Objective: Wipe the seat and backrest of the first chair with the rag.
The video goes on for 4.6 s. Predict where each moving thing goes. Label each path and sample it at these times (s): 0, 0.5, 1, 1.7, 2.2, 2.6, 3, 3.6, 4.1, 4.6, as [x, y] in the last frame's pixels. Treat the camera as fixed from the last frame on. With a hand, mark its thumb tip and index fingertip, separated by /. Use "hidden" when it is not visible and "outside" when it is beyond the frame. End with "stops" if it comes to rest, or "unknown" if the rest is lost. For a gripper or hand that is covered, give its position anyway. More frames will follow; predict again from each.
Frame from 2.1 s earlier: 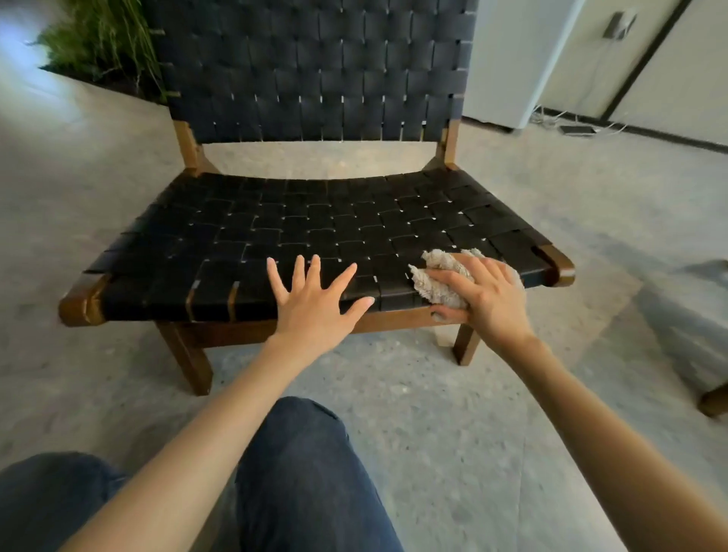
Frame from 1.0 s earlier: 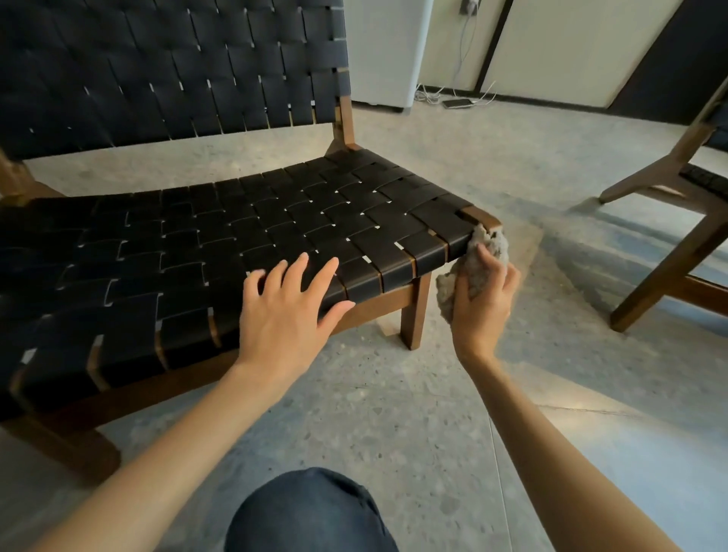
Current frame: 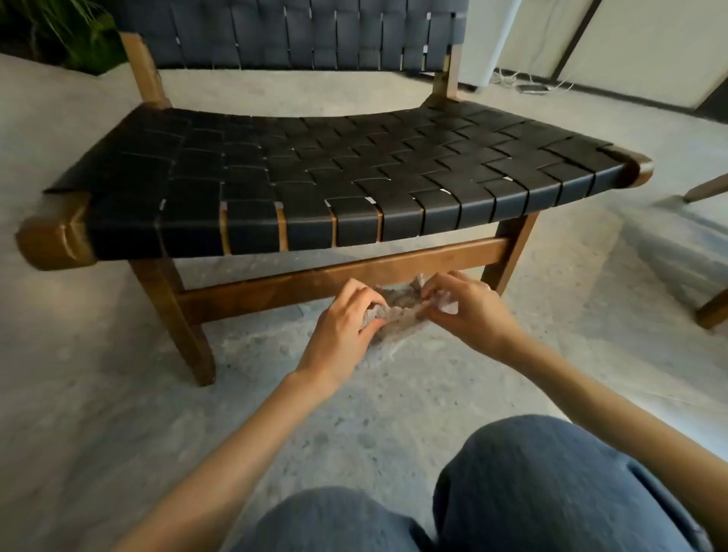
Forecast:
grey fluffy rag: [400, 316] [324, 350] [301, 319] [240, 309] [255, 295] [371, 276] [459, 260] [455, 260] [453, 265] [405, 266]
left hand: [385, 317]/[384, 303] [295, 337]/[287, 328] [227, 289]/[219, 278] [212, 310]/[202, 273] [219, 310]/[210, 293] [343, 287]/[344, 272] [442, 249]/[451, 241] [447, 273]/[442, 238] [445, 275]/[437, 237] [382, 290]/[390, 243]
right hand: [418, 308]/[419, 294] [391, 291]/[396, 290] [359, 264]/[355, 269] [244, 319]/[230, 266] [281, 307]/[268, 266] [395, 286]/[387, 251] [483, 260]/[479, 232] [464, 267]/[466, 233] [468, 263]/[468, 239] [428, 260]/[419, 246]

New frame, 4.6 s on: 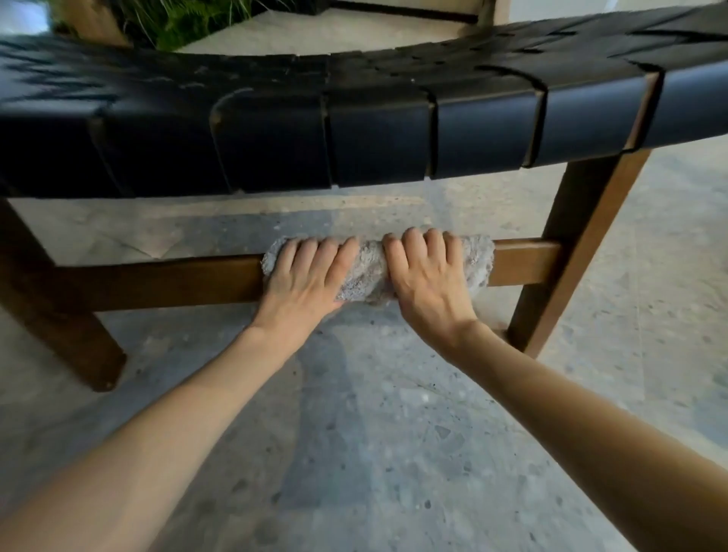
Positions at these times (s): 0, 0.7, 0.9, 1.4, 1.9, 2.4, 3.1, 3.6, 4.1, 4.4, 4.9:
grey fluffy rag: [371, 271] [408, 272] [475, 286] [587, 326] [577, 274] [574, 260] [614, 204] [595, 230] [604, 214] [617, 206] [604, 236]
left hand: [340, 302]/[341, 231] [396, 300]/[373, 243] [467, 265]/[472, 214] [569, 263]/[557, 242] [560, 203]/[560, 203] [571, 237]/[552, 225] [606, 171]/[608, 130] [600, 239]/[585, 173] [610, 235]/[599, 172] [614, 226]/[613, 159] [593, 261]/[603, 198]
right hand: [409, 265]/[399, 241] [417, 287]/[435, 228] [506, 285]/[501, 225] [650, 319]/[676, 297] [652, 248]/[643, 236] [599, 235]/[569, 225] [641, 170]/[649, 118] [606, 238]/[632, 174] [611, 219]/[612, 177] [629, 194]/[617, 162] [600, 241]/[592, 207]

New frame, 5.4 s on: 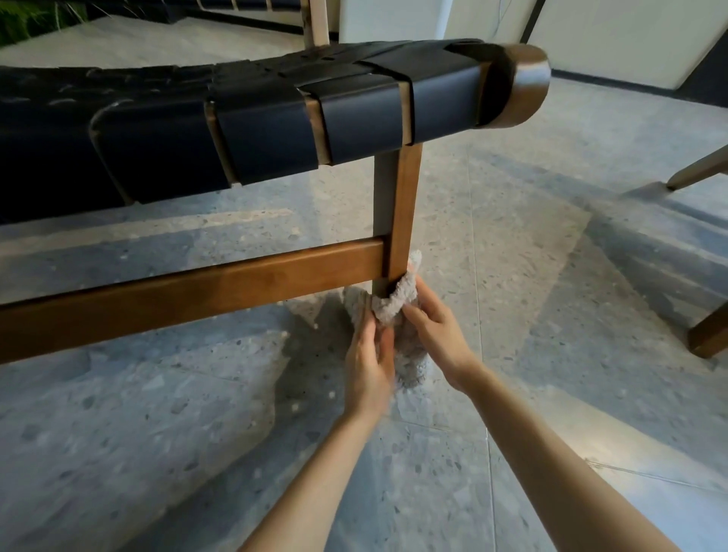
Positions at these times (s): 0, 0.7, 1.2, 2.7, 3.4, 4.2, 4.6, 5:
grey fluffy rag: [394, 307] [390, 326] [392, 347] outside outside outside outside outside
left hand: [391, 327]/[380, 298] [380, 327]/[376, 307] [374, 334]/[378, 339] outside outside outside outside outside
right hand: [402, 303]/[398, 264] [393, 314]/[381, 298] [399, 320]/[387, 314] outside outside outside outside outside

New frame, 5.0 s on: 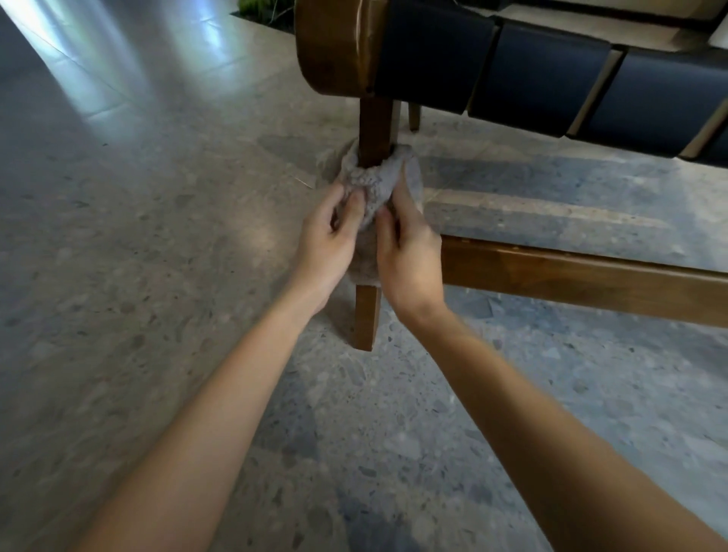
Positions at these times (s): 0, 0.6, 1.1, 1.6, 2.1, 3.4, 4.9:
grey fluffy rag: [373, 196] [370, 219] [366, 298] [364, 291] [367, 298] outside hidden
left hand: [360, 192]/[375, 186] [362, 224]/[364, 188] [360, 298]/[370, 279] [362, 285]/[372, 283] [361, 295]/[371, 301] outside unknown
right hand: [385, 207]/[392, 165] [383, 237]/[391, 193] [378, 316]/[379, 279] [369, 298]/[367, 299] [371, 308]/[365, 300] outside unknown

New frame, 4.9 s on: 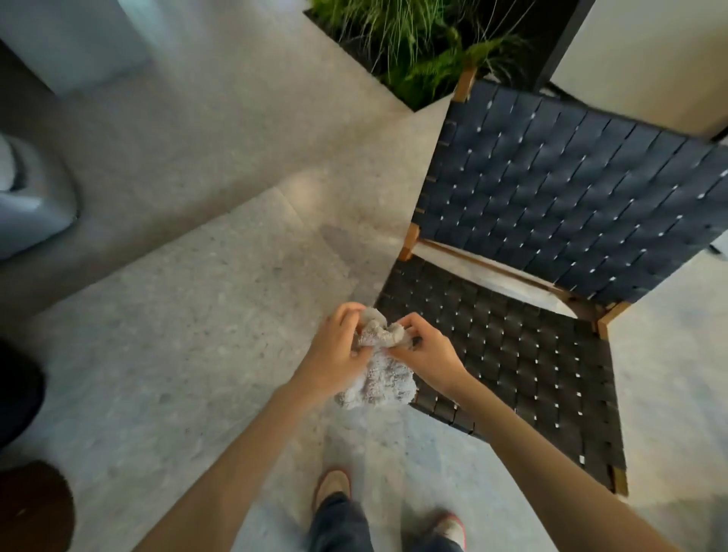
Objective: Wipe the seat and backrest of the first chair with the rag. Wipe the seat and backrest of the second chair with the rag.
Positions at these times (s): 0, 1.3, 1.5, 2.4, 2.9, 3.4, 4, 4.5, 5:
grey fluffy rag: [379, 362] [348, 68] [379, 47] [523, 59] [516, 81] [497, 116] [470, 181] [464, 186] [438, 226]
left hand: [371, 342]/[368, 313] [330, 46]/[340, 39] [367, 11]/[361, 15] [526, 26]/[528, 46] [536, 76]/[554, 84] [520, 95]/[552, 90] [516, 119]/[545, 121] [512, 121]/[524, 132] [510, 121]/[519, 132]
right hand: [381, 348]/[391, 336] [384, 65]/[391, 64] [417, 55]/[422, 59] [528, 58]/[553, 62] [518, 64]/[539, 78] [504, 116]/[524, 119] [474, 178]/[494, 181] [465, 181]/[485, 189] [445, 224]/[454, 235]

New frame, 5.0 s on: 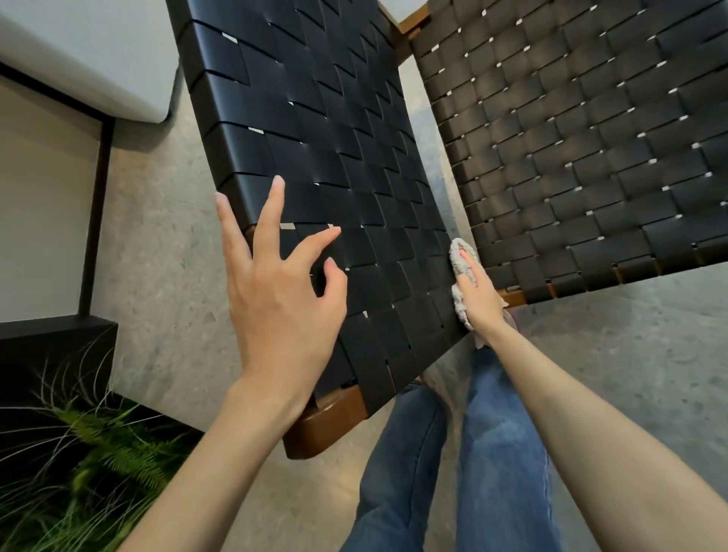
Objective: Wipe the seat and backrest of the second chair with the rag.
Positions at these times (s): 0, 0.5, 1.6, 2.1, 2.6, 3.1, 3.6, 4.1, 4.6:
grey fluffy rag: [466, 279] [351, 281] [437, 212] [277, 81] [389, 135] [387, 128] outside [396, 108] outside
left hand: [329, 260]/[338, 229] [242, 238]/[241, 189] [264, 140]/[206, 70] [184, 113]/[161, 76] [213, 53]/[172, 6] [214, 56]/[172, 8] outside outside outside
right hand: [461, 270]/[458, 247] [349, 301]/[323, 245] [433, 196]/[435, 185] [251, 107]/[235, 63] [383, 137]/[379, 107] [386, 129]/[379, 105] outside [391, 103]/[392, 79] outside

